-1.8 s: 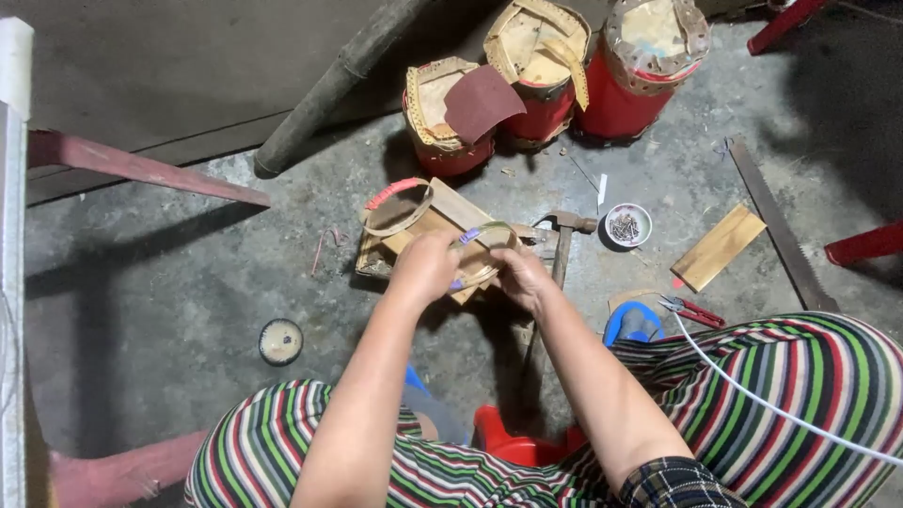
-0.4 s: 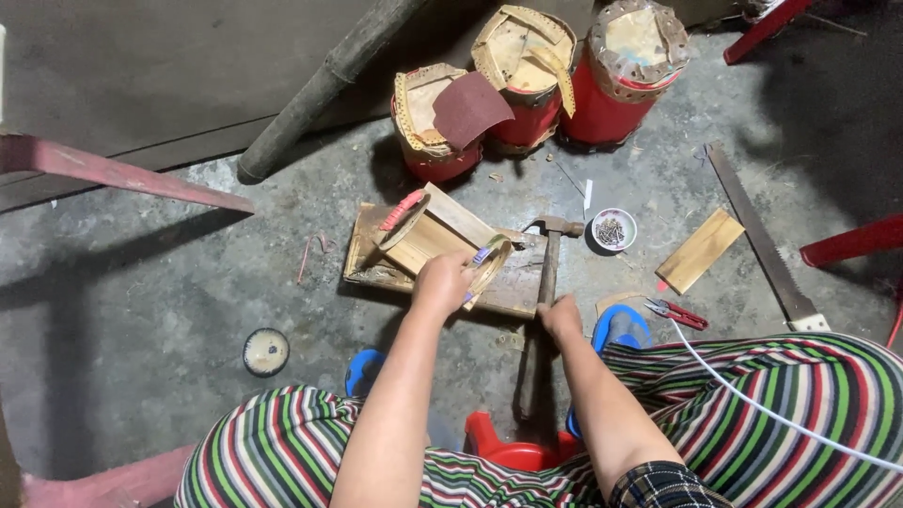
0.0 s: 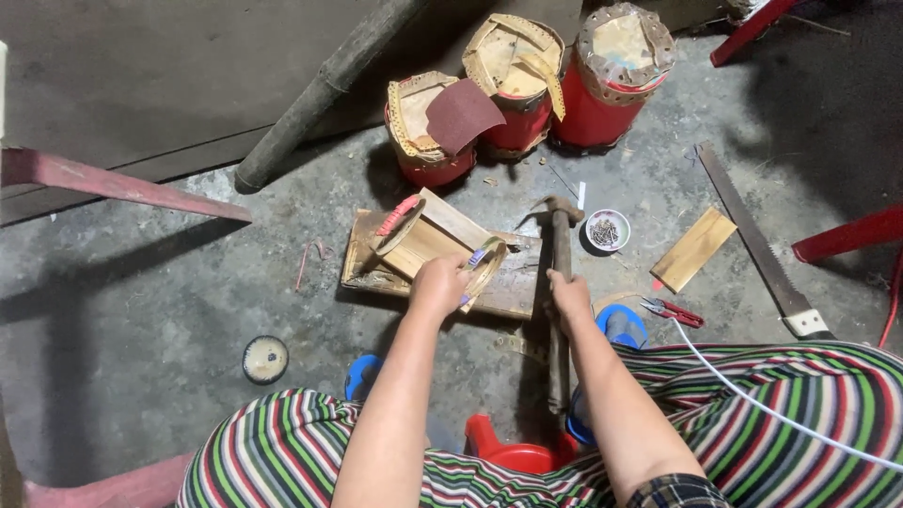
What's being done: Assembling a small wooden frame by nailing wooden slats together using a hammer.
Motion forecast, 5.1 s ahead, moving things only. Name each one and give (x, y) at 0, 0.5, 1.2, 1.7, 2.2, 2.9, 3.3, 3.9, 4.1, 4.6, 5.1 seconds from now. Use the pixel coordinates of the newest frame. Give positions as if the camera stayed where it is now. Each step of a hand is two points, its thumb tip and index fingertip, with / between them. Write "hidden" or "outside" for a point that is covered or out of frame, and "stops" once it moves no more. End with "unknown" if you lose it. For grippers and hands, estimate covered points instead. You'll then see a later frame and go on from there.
claw hammer: (562, 262) (559, 291) (519, 313) (517, 312) (517, 315) (520, 320) (565, 295) (548, 280) stops
maroon sandpaper with white back: (463, 114) (463, 114) (463, 114) (463, 114) (463, 114) (463, 114) (463, 114) (463, 114) (463, 114) (460, 112) (520, 206)
left hand: (470, 275)/(471, 265) (476, 275)/(473, 267) (481, 279)/(478, 268) (480, 282)/(479, 270) (481, 283)/(477, 273) (476, 279)/(475, 271) (473, 276)/(472, 266) (483, 299)/(475, 264) (472, 323)/(476, 269) (424, 340)/(418, 290) (412, 338)/(404, 284)
right hand: (549, 272)/(566, 279) (542, 332)/(550, 322) (524, 355)/(534, 343) (529, 355)/(543, 344) (525, 353)/(539, 342) (524, 358)/(537, 349) (553, 317)/(567, 319) (538, 310)/(551, 299) (550, 300)/(555, 288) (488, 146)/(484, 150) (539, 212)/(535, 206)

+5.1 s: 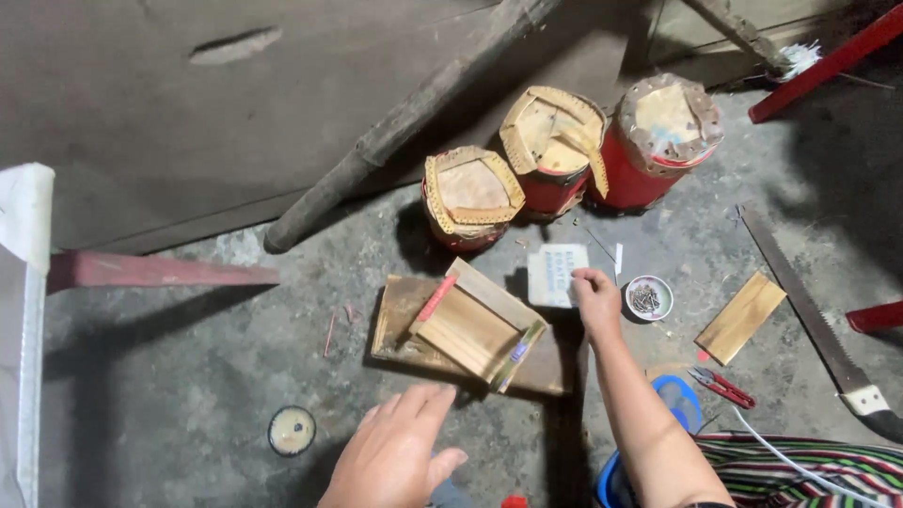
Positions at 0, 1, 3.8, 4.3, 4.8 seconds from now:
maroon sandpaper with white back: (557, 275) (552, 294) stops
flat wooden slat: (741, 317) (741, 317) (787, 244) (636, 332) (617, 383)
left hand: (460, 454)/(448, 387) (453, 453)/(445, 389) (562, 387)/(569, 348) (609, 329)/(658, 312) (557, 318)/(638, 295)
right hand: (578, 283)/(573, 275) (608, 238)/(596, 231) (832, 317)/(802, 298) (640, 471)/(658, 421) (573, 447)/(592, 316)

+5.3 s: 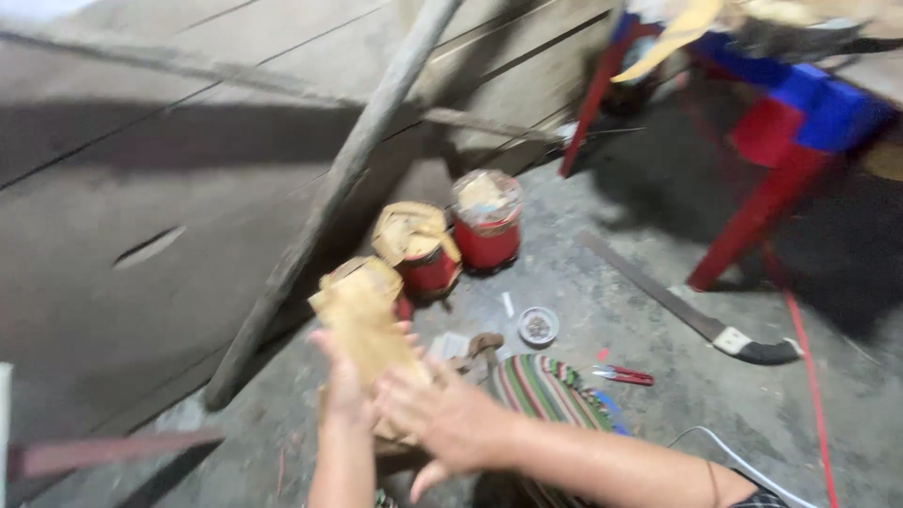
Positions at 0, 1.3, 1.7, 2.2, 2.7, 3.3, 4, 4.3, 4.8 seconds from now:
flat wooden slat: (370, 332) (401, 325) (422, 325) (411, 356) (405, 363) (410, 370) (413, 365) stops
left hand: (310, 341)/(403, 330) (417, 368)/(379, 323) (427, 372)/(387, 325) (377, 360)/(387, 357) (370, 362)/(379, 365) (377, 362)/(383, 366) (386, 343)/(391, 357) (396, 345)/(401, 347) (412, 356)/(391, 343)
right hand: (414, 506)/(379, 400) (410, 311)/(411, 286) (446, 292)/(442, 287) (446, 289)/(448, 290) (438, 295)/(445, 304) (438, 298)/(438, 308) (436, 298)/(431, 314) stops

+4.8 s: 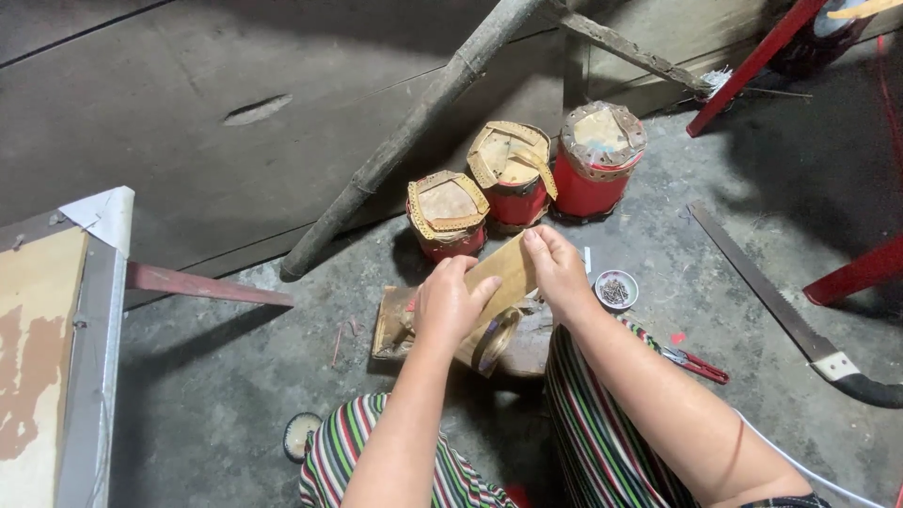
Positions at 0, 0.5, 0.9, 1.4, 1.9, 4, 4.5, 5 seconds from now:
flat wooden slat: (497, 286) (497, 287) (497, 288) (496, 288) (498, 288) hidden (433, 294) (426, 295)
right hand: (532, 232)/(518, 245) (529, 232)/(518, 247) (527, 232)/(516, 246) (530, 232)/(518, 246) (534, 232)/(520, 241) outside unknown

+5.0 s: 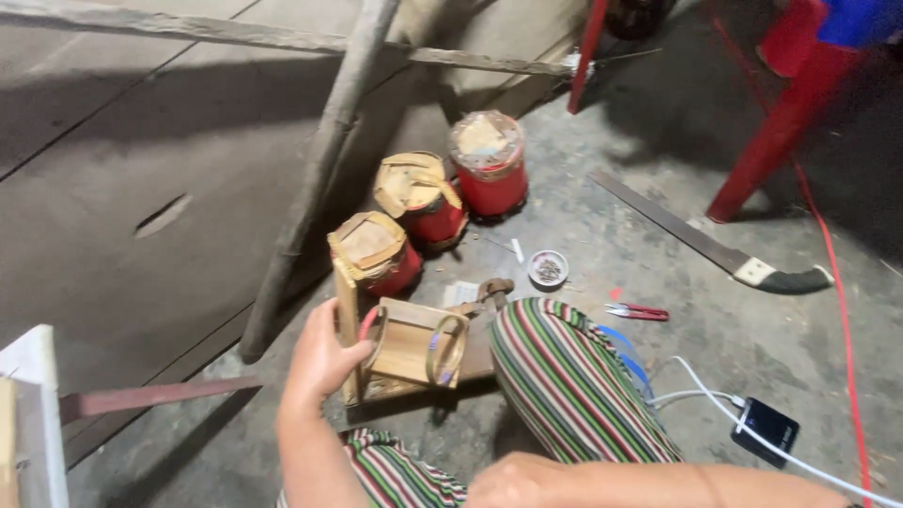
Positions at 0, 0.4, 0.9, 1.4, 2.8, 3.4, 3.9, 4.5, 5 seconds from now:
claw hammer: (498, 298) (498, 298) (498, 298) (498, 298) (498, 298) (512, 334) (511, 318) (453, 285) (453, 285)
flat wooden slat: (347, 327) (346, 322) (333, 279) (327, 269) (273, 308) (287, 298) (284, 302) (354, 295) (422, 272)
left hand: (373, 346)/(339, 299) (372, 336)/(345, 293) (286, 268)/(339, 236) (288, 263)/(327, 232) (209, 324)/(270, 278) (227, 309)/(284, 270) (223, 312)/(280, 273) (311, 279)/(355, 275) (408, 274)/(411, 288)
right hand: outside (407, 380)/(399, 358) (438, 415)/(433, 390) (435, 415)/(426, 387) (519, 322)/(519, 314) (514, 359)/(530, 352) (526, 337)/(532, 335) (411, 308)/(403, 279) (442, 298)/(439, 281)

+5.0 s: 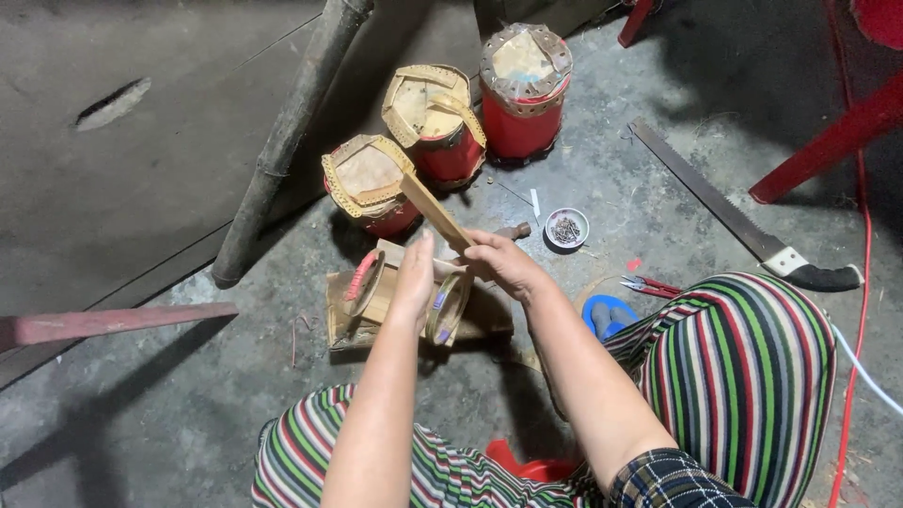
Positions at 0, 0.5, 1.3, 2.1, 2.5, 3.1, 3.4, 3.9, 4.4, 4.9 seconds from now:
wooden slat frame with two hoops: (388, 289) (406, 292) (403, 296) (406, 296) (402, 299) (398, 299) (396, 300) (395, 301) (395, 300) (402, 297)
flat wooden slat: (439, 219) (418, 242) (415, 259) (417, 260) (413, 258) (413, 259) (408, 259) (409, 261) (407, 262) (415, 263)
left hand: (429, 223)/(425, 237) (411, 284)/(398, 283) (422, 272)/(392, 270) (420, 268)/(399, 272) (412, 259)/(395, 273) (427, 264)/(421, 271) (430, 262)/(434, 271) (445, 271)/(457, 291) (443, 279)/(454, 297) (420, 280)/(425, 294)
right hand: (461, 253)/(456, 231) (448, 263)/(440, 242) (436, 278)/(432, 257) (435, 270)/(436, 260) (433, 269)/(434, 262) (437, 266)/(435, 264) (431, 270)/(431, 264) (437, 268)/(431, 264) (433, 273)/(427, 266) (442, 261)/(440, 257)

